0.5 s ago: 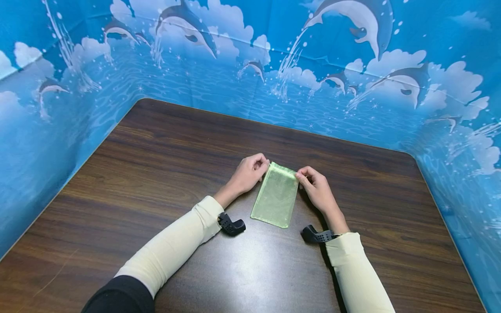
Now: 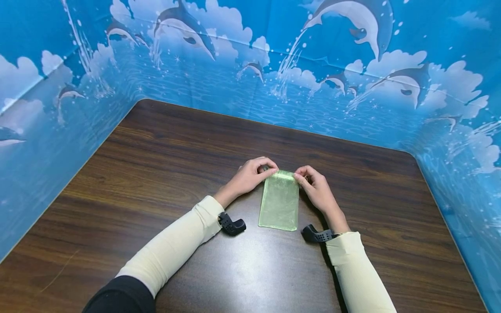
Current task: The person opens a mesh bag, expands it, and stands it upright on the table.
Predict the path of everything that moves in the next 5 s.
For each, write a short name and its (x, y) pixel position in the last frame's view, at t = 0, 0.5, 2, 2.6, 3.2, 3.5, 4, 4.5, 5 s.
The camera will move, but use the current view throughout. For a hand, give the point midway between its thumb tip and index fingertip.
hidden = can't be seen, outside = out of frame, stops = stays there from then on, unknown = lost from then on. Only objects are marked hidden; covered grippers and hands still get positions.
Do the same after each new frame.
green mesh drawstring bag: (280, 201) (272, 202) (274, 210) (273, 212) (278, 213) (286, 212) stops
left hand: (272, 170) (273, 170) (274, 181) (269, 181) (270, 183) (269, 183) (269, 184) (273, 189) (272, 189)
right hand: (289, 175) (286, 179) (288, 189) (285, 188) (287, 186) (295, 187) (294, 188) (287, 185) (291, 186)

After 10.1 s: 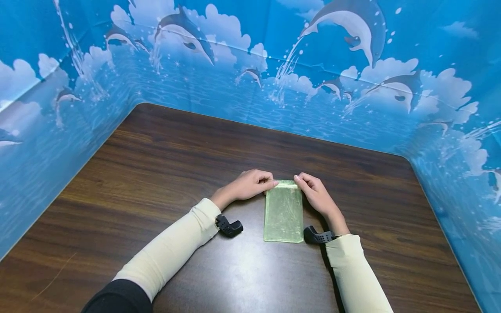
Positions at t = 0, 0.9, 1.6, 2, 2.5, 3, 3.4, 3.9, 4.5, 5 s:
green mesh drawstring bag: (284, 212) (284, 210) (287, 182) (287, 192) (307, 186) (284, 182) (286, 175) (280, 177) stops
left hand: (267, 187) (267, 184) (260, 165) (264, 171) (268, 164) (273, 168) (272, 164) (273, 165) (280, 173) (276, 169)
right hand: (293, 184) (289, 177) (292, 171) (292, 176) (299, 173) (292, 178) (299, 169) (283, 175) stops

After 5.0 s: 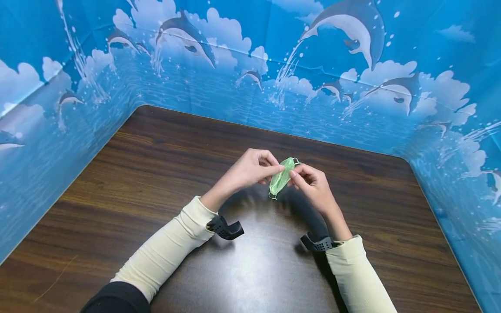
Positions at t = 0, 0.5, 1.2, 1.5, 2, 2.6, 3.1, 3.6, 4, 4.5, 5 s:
green mesh drawstring bag: (282, 177) (282, 173) (278, 173) (280, 168) (287, 167) (287, 155) (286, 164) (284, 158) (286, 147) (294, 150) (284, 154)
left hand: (276, 170) (276, 172) (275, 166) (274, 163) (278, 165) (275, 165) (271, 162) stops
right hand: (285, 177) (286, 174) (282, 178) (279, 179) (284, 177) (293, 173) (294, 172) (294, 171) (295, 166) (300, 167) (296, 166)

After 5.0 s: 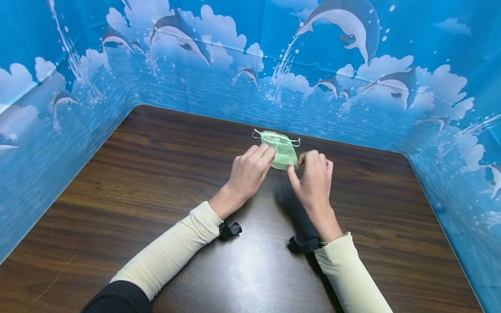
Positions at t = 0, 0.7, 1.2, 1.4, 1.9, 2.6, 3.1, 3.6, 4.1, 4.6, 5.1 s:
green mesh drawstring bag: (280, 151) (289, 144) (283, 146) (280, 147) (277, 141) (282, 142) (288, 148) (285, 146) (289, 148) (284, 146) (283, 148)
left hand: (267, 158) (262, 147) (255, 153) (254, 154) (253, 148) (258, 155) (265, 160) (255, 157) (267, 163) (261, 151) (260, 153)
right hand: (292, 163) (287, 171) (287, 173) (285, 174) (279, 169) (285, 165) (292, 158) (294, 172) (301, 168) (292, 165) (288, 165)

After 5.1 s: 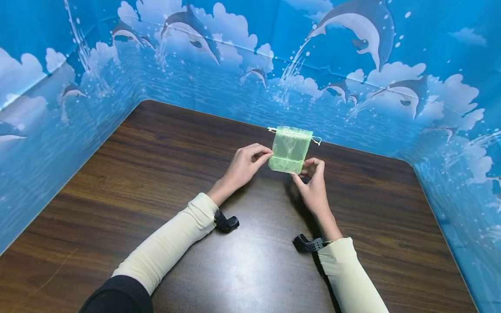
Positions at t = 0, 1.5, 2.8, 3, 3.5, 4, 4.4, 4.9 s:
green mesh drawstring bag: (290, 150) (296, 157) (289, 160) (290, 164) (279, 174) (286, 174) (291, 160) (284, 164)
left hand: (267, 154) (268, 162) (261, 162) (261, 163) (259, 161) (267, 167) (263, 159) (264, 160)

